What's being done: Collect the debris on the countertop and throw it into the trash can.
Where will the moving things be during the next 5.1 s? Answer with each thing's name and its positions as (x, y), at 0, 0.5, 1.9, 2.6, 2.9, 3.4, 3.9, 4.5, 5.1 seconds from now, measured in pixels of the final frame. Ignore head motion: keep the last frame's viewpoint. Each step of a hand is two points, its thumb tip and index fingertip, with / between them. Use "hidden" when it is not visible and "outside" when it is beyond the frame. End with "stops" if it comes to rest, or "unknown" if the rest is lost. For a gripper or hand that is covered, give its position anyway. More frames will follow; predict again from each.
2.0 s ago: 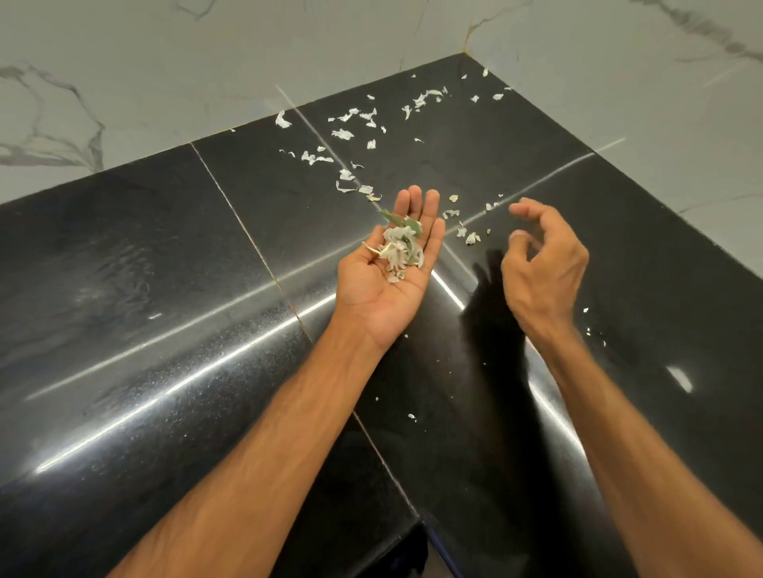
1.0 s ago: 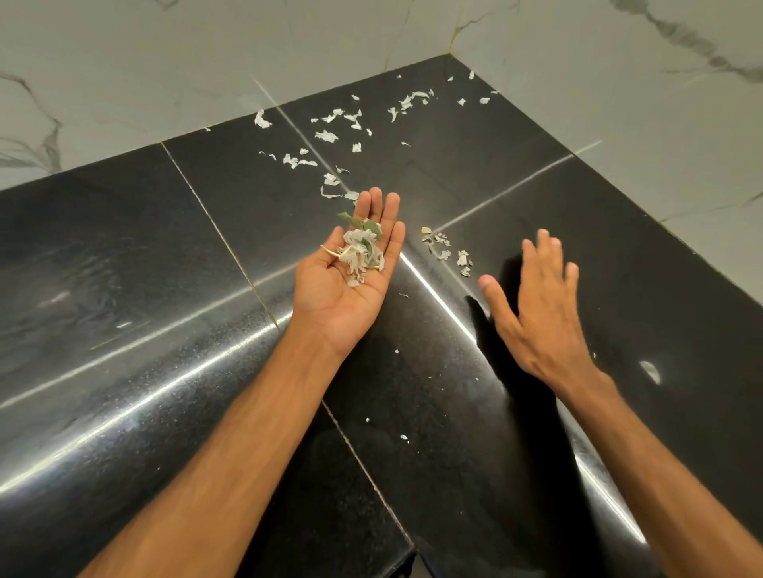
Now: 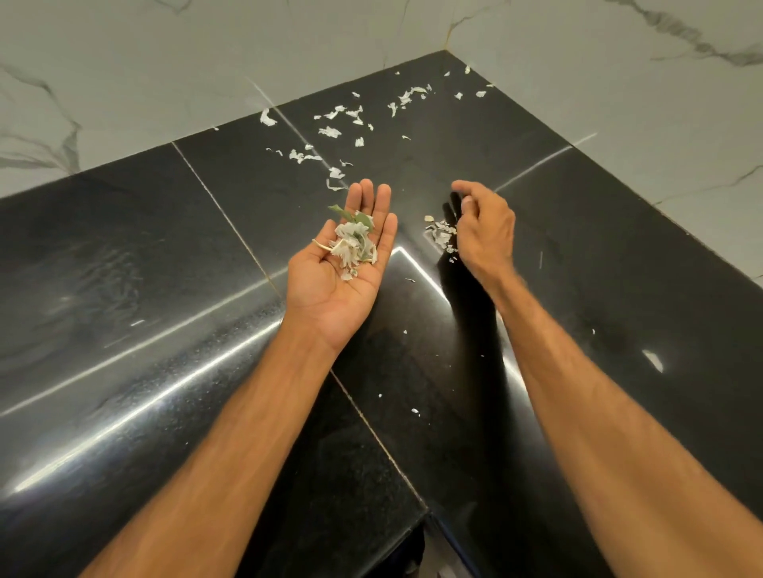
bunch of white peels and green leaves: (352, 242) (365, 251) (359, 317) outside outside outside (365, 577) (360, 577) (355, 577)
small pinch of peel flakes: (440, 235) (452, 248) hidden outside outside hidden hidden hidden hidden
left hand: (343, 235)/(371, 204) (354, 241)/(386, 212) (354, 300)/(386, 271) outside outside (366, 575)/(388, 564) outside/(369, 577) outside outside
right hand: (470, 205)/(453, 194) (481, 229)/(459, 210) (454, 309)/(439, 307) outside outside outside/(391, 577) (373, 574)/(362, 565) outside outside

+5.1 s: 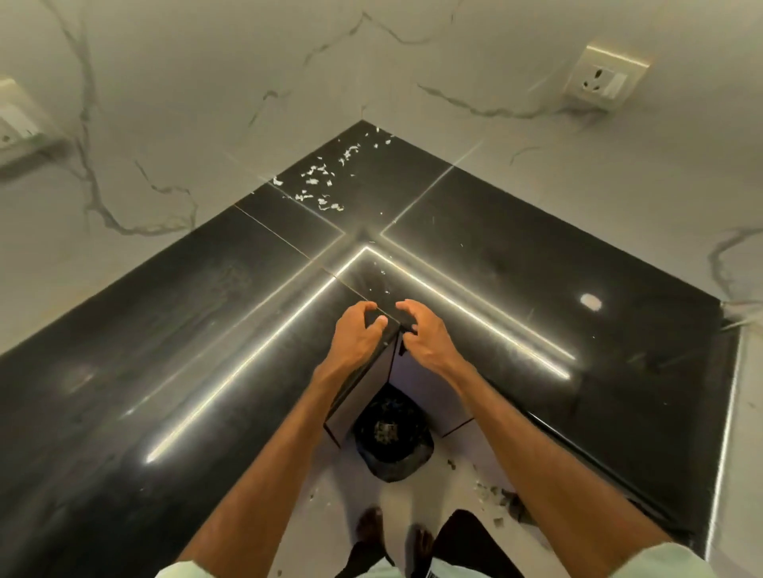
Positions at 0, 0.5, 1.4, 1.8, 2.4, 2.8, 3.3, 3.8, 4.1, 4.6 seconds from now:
batch of white peel scraps: (320, 176) (320, 176) (321, 182) (315, 182) (312, 188) (311, 189) (303, 196) (312, 198) stops
left hand: (383, 318)/(377, 307) (364, 313)/(341, 292) (321, 209)/(310, 196) (303, 188)/(274, 176) (300, 186)/(276, 177) (297, 186)/(280, 177) (281, 187)/(256, 184) (298, 187)/(294, 180) stops
right hand: (410, 340)/(400, 310) (394, 313)/(412, 280) (329, 203)/(350, 186) (310, 191)/(333, 166) (318, 174)/(328, 157) (311, 168)/(316, 153) (298, 171)/(288, 167) (330, 168)/(324, 166) (317, 187)/(318, 176) (353, 145)/(374, 143)

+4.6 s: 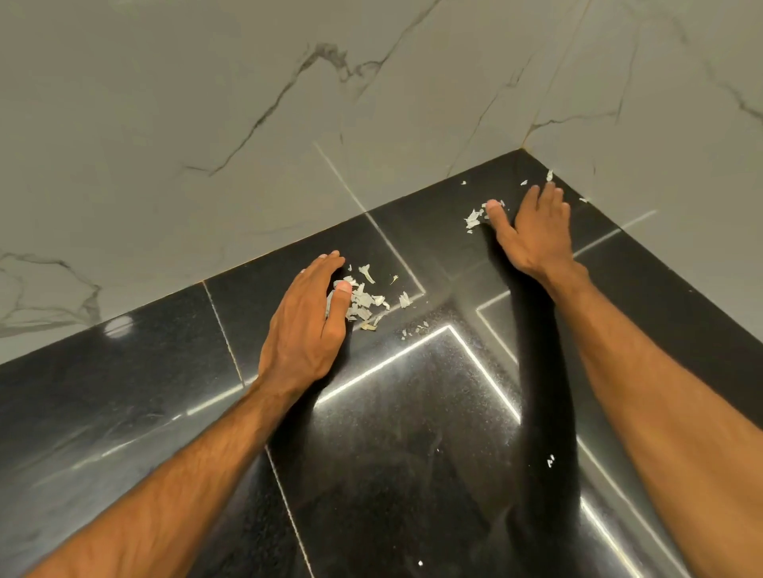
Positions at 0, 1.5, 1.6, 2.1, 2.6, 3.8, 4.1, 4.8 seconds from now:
batch of white peel scraps: (364, 300) (369, 301) (392, 302) (343, 330) (361, 454) (378, 467) (378, 467) (420, 512)
left hand: (342, 283)/(338, 255) (338, 279)/(339, 257) (336, 279)/(339, 258) (342, 285)/(351, 263) (353, 420)/(376, 389) (317, 310)/(306, 272) (317, 311)/(306, 274) (365, 533)/(379, 458)
right hand: (493, 202)/(535, 200) (409, 285)/(386, 259) (436, 246)/(416, 228) (349, 326)/(327, 292) (366, 450)/(344, 434) (345, 254)/(341, 241) (325, 319)/(308, 293) (479, 526)/(461, 479)

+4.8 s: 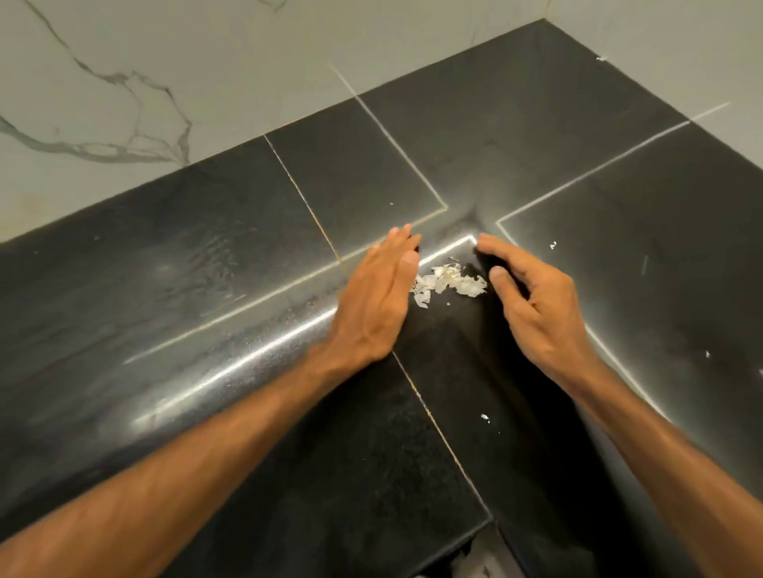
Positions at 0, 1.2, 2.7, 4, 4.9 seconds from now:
batch of white peel scraps: (448, 282) (438, 283) (383, 298) (382, 418) (462, 563)
left hand: (410, 253)/(417, 230) (376, 248)/(394, 231) (388, 260)/(412, 248) (384, 379)/(412, 360) (464, 545)/(479, 509)
right hand: (494, 270)/(481, 239) (414, 284)/(420, 260) (386, 301)/(374, 265) (447, 404)/(428, 354) (479, 553)/(461, 480)

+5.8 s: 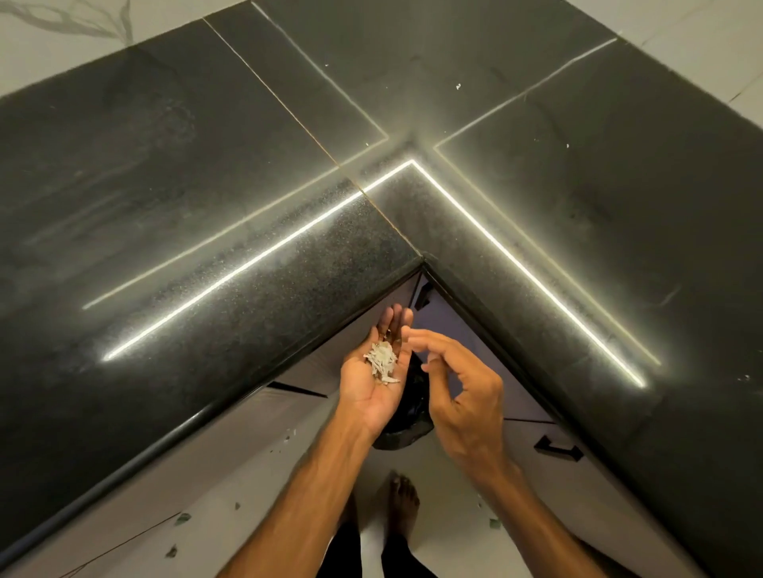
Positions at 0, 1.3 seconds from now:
batch of white peel scraps: (383, 361) (394, 391)
left hand: (385, 331)/(400, 316) (384, 352)/(382, 362)
right hand: (439, 355)/(418, 336) (444, 384)/(434, 370)

